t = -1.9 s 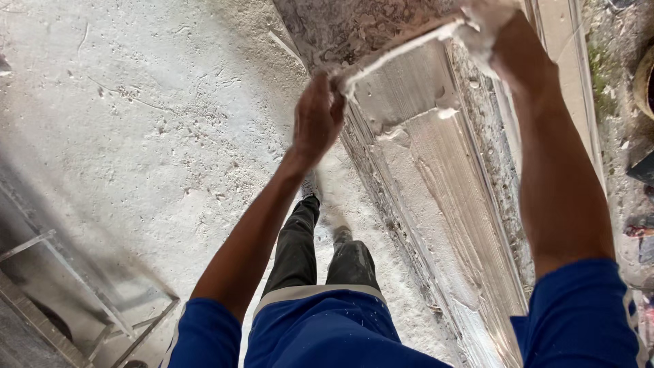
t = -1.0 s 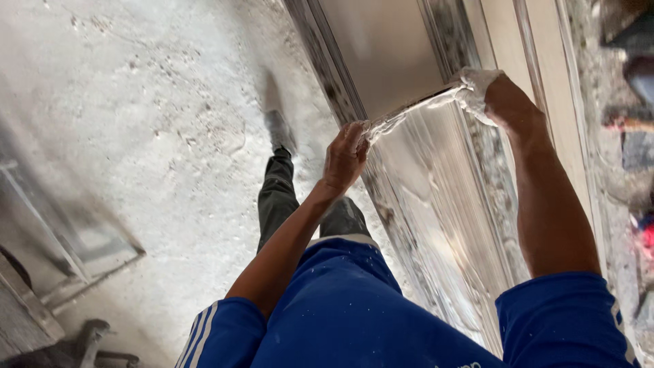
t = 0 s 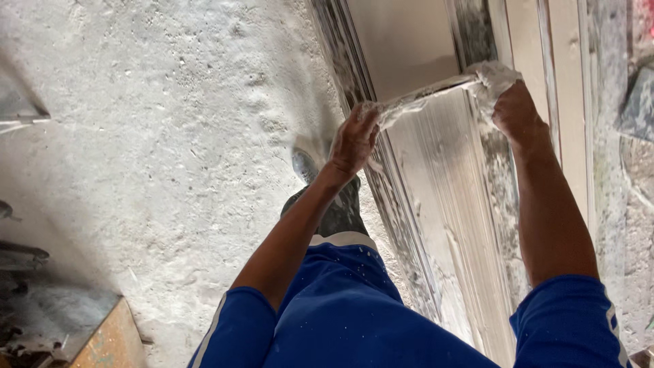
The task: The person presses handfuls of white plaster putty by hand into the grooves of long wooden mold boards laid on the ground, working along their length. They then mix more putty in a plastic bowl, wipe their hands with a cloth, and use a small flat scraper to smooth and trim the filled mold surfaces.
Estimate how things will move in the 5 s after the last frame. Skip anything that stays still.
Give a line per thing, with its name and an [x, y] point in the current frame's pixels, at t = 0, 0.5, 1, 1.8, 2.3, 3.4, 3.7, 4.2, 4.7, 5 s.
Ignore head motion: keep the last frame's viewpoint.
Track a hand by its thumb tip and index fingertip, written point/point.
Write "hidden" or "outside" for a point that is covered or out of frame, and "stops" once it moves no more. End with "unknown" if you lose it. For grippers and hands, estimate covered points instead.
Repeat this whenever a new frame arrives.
curved plaster-coated scraper: [421, 95] [451, 207] [484, 296] outside outside outside outside [348, 290] [328, 170] [416, 97]
left hand: [378, 124]/[379, 111] [410, 225]/[414, 219] [449, 311]/[452, 311] outside outside outside outside [339, 347]/[330, 326] [327, 214]/[313, 201] [366, 129]/[366, 122]
right hand: [469, 85]/[462, 79] [497, 197]/[487, 195] [519, 288]/[512, 281] outside outside outside outside [410, 170]/[419, 162] [422, 91]/[419, 82] [508, 89]/[499, 79]

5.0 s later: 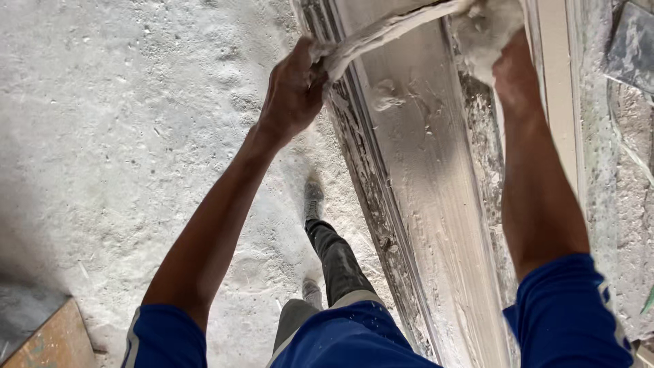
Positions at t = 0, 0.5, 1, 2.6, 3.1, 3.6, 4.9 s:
curved plaster-coated scraper: [386, 30] outside outside outside [416, 118] [452, 240] outside
left hand: [330, 62]/[327, 48] [359, 32]/[359, 9] outside outside [365, 146]/[372, 138] [403, 262]/[411, 257] outside
right hand: [489, 24]/[480, 18] outside outside outside [457, 98]/[452, 95] [493, 226]/[483, 220] outside

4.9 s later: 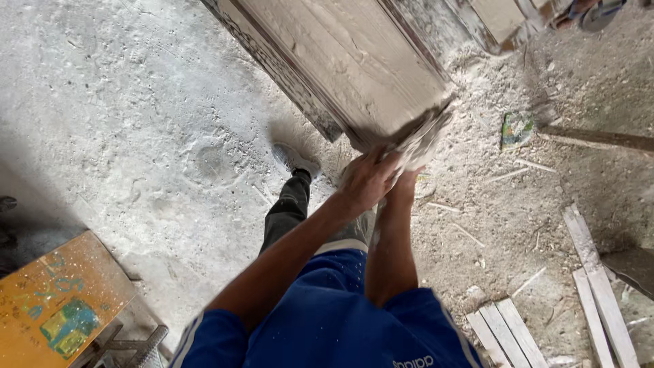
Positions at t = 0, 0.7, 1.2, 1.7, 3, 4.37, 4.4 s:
curved plaster-coated scraper: [417, 133] [254, 96] [161, 104] outside [11, 40] outside outside
left hand: [399, 171]/[401, 157] [246, 166]/[232, 170] [178, 173]/[166, 173] [58, 23]/[35, 13] [23, 95]/[45, 105] outside outside
right hand: [409, 131]/[411, 119] [474, 54]/[465, 41] [342, 78]/[356, 28] outside [374, 68]/[383, 50] outside outside

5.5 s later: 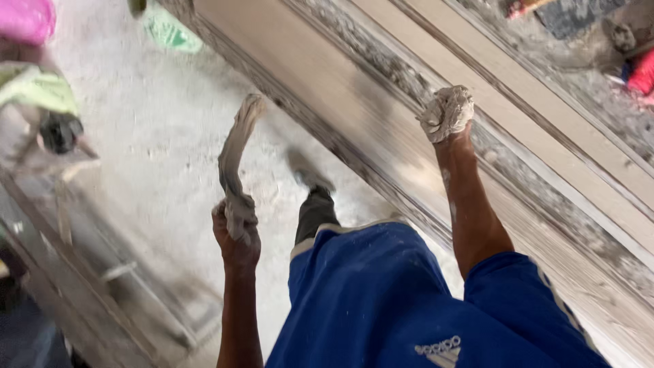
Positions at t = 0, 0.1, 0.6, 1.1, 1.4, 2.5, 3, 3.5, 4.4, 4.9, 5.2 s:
curved plaster-coated scraper: [233, 155] [215, 133] [165, 86] [170, 60] [176, 56] outside [223, 19] [158, 40] [239, 1] [270, 33] [240, 2]
left hand: [235, 218]/[231, 207] [214, 189]/[210, 180] [146, 139]/[150, 132] [145, 105]/[148, 101] [155, 101]/[151, 100] [219, 34]/[215, 19] [203, 70]/[198, 63] [146, 93]/[128, 88] [213, 43]/[202, 24] [252, 73]/[245, 61] [224, 56]/[212, 39]
right hand: [455, 83]/[447, 99] [441, 52]/[436, 74] [361, 55]/[370, 45] [336, 94]/[339, 80] [242, 32]/[247, 23] outside outside outside outside outside outside

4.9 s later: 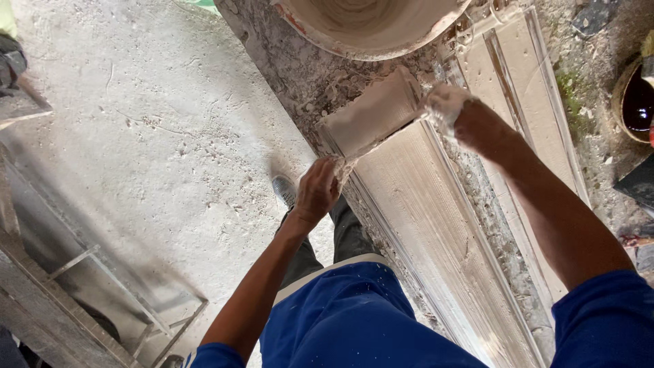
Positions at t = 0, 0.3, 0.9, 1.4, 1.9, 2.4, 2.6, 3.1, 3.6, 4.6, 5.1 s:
curved plaster-coated scraper: [380, 140] [358, 90] [398, 162] [447, 237] [487, 309] [520, 367] outside outside outside outside outside
left hand: [337, 166]/[337, 156] [311, 137]/[308, 123] [355, 197]/[355, 185] [405, 257]/[410, 246] [448, 327]/[455, 320] outside outside outside outside outside outside
right hand: [432, 110]/[421, 103] [416, 70]/[408, 51] [448, 140]/[432, 133] [492, 227]/[483, 219] [534, 297]/[519, 294] [562, 365]/[554, 359] outside outside outside outside outside

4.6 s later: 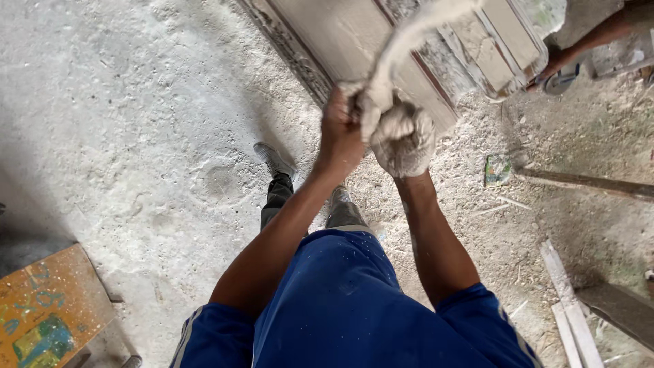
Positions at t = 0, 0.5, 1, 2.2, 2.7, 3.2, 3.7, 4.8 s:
curved plaster-coated scraper: [401, 43] [228, 38] [164, 21] outside [48, 10] [110, 102] [123, 107] outside
left hand: [379, 101]/[374, 92] [236, 104]/[221, 98] [164, 98]/[158, 93] [205, 35]/[194, 32] [66, 52]/[75, 59] [130, 143]/[129, 152] [138, 144]/[137, 151] outside
right hand: [424, 113]/[393, 122] [383, 103]/[415, 82] [295, 4]/outside outside [278, 95]/[271, 117] [422, 89]/[421, 83] [415, 181]/[431, 148] outside

